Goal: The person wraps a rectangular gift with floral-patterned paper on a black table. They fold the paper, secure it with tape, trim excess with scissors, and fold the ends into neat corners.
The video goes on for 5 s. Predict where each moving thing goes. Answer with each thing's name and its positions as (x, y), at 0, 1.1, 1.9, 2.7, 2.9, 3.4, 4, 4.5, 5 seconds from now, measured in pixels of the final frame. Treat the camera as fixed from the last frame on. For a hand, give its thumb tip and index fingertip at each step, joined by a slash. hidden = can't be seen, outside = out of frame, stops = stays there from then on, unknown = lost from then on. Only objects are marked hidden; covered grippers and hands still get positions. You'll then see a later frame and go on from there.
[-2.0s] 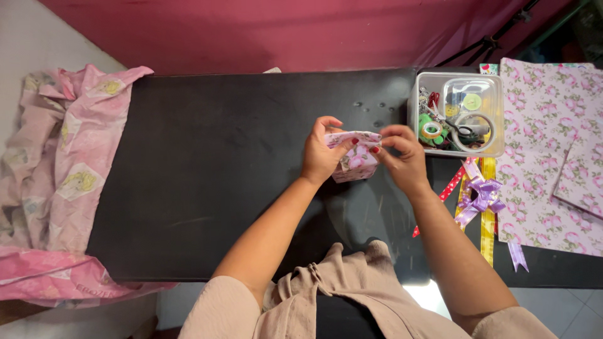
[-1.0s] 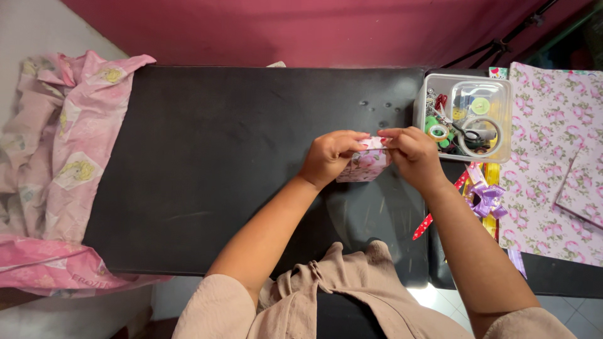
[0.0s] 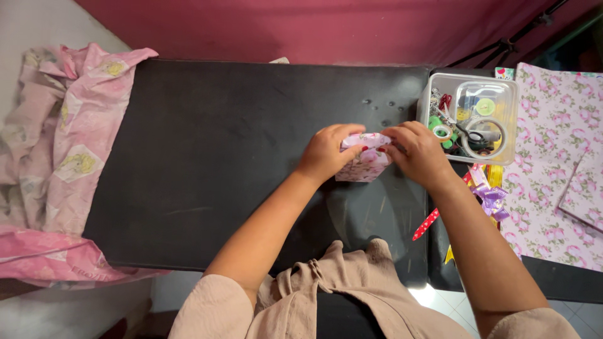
right hand: (385, 148)/(386, 134) (386, 147)/(385, 136) (388, 143)/(387, 126) (375, 148)/(373, 137) (375, 150)/(373, 137) (380, 152)/(378, 140) (374, 155)/(373, 143) (378, 160)/(377, 144) (371, 152)/(376, 143)

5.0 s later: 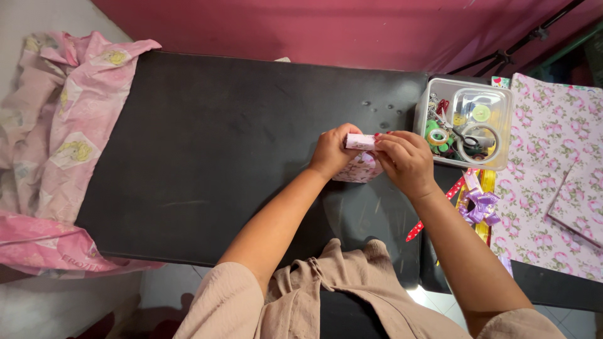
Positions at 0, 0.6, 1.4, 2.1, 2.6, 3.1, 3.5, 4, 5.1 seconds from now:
left hand: (363, 146)/(360, 136) (366, 148)/(364, 139) (368, 156)/(366, 140) (357, 155)/(369, 136) (350, 150)/(358, 140) (356, 155)/(360, 153) (362, 153)/(361, 138) (361, 150)/(364, 143) (353, 149)/(354, 141)
right hand: (375, 151)/(380, 142) (376, 153)/(375, 150) (377, 153)/(376, 139) (385, 152)/(381, 141) (385, 151)/(385, 145) (382, 157)/(384, 140) (382, 155)/(379, 141) (382, 151)/(379, 144) (388, 151)/(385, 142)

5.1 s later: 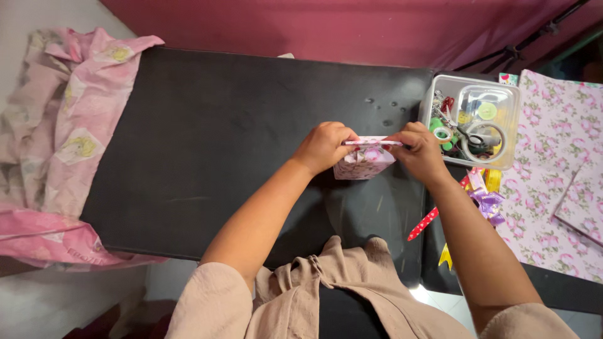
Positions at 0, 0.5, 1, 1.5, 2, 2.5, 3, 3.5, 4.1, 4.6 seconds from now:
gift box wrapped in pink floral paper: (365, 159) (365, 158) (365, 160) (368, 171) (363, 171) (366, 173) (366, 174) stops
left hand: (354, 148)/(355, 140) (354, 148)/(354, 140) (362, 142)/(361, 136) (363, 151)/(360, 141) (359, 159)/(361, 143) (362, 159)/(365, 146) (361, 153)/(364, 146) (365, 176)/(364, 149) (356, 165)/(358, 154) (359, 167)/(357, 161)
right hand: (389, 150)/(386, 141) (387, 149)/(391, 141) (385, 144)/(389, 137) (382, 145)/(384, 141) (384, 157)/(374, 140) (387, 155)/(380, 139) (381, 154)/(380, 147) (383, 164)/(377, 149) (380, 166)/(373, 148) (381, 163)/(377, 156)

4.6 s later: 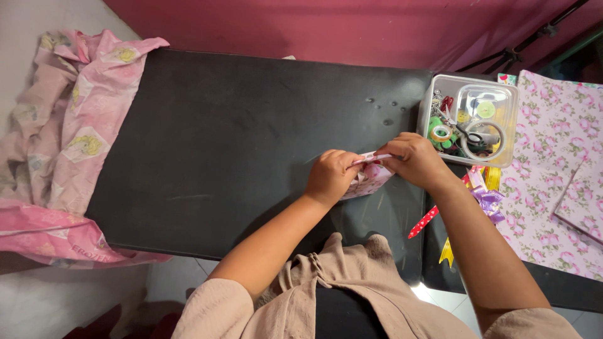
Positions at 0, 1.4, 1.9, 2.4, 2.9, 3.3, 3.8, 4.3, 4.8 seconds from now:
gift box wrapped in pink floral paper: (367, 176) (367, 177) (369, 174) (380, 161) (388, 157) (386, 155) stops
small yellowish tape roll: (441, 133) (441, 133) (441, 133) (441, 133) (441, 133) (440, 138) (436, 144) (413, 153) (398, 151)
left hand: (361, 165)/(360, 160) (362, 163)/(356, 162) (366, 159)/(364, 154) (374, 158)/(371, 151) (380, 154)/(380, 144) (377, 152)/(378, 146) (375, 153)/(384, 150) (373, 155)/(386, 152) (384, 157)/(381, 150)
right hand: (383, 162)/(379, 155) (386, 160)/(386, 153) (386, 158)/(385, 145) (402, 154)/(407, 142) (429, 152)/(436, 143) (422, 148)/(446, 128) (433, 149)/(438, 130) (406, 167)/(413, 141) (394, 167)/(398, 150)

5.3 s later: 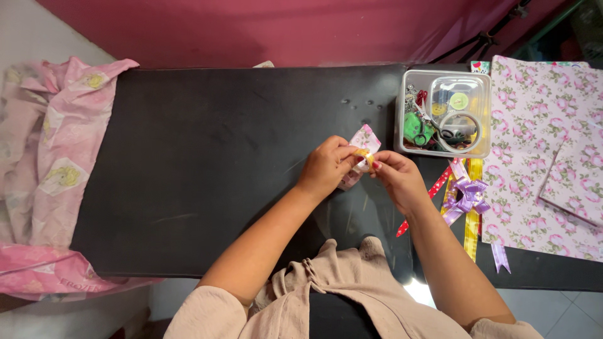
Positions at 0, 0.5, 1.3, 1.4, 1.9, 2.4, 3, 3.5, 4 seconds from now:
left hand: (358, 157)/(359, 150) (357, 153)/(356, 148) (358, 153)/(356, 152) (360, 155)/(358, 151) (359, 154)/(356, 151) (357, 154)/(353, 156) (360, 160)/(357, 156) (362, 158)/(355, 157) (363, 165)/(355, 169)

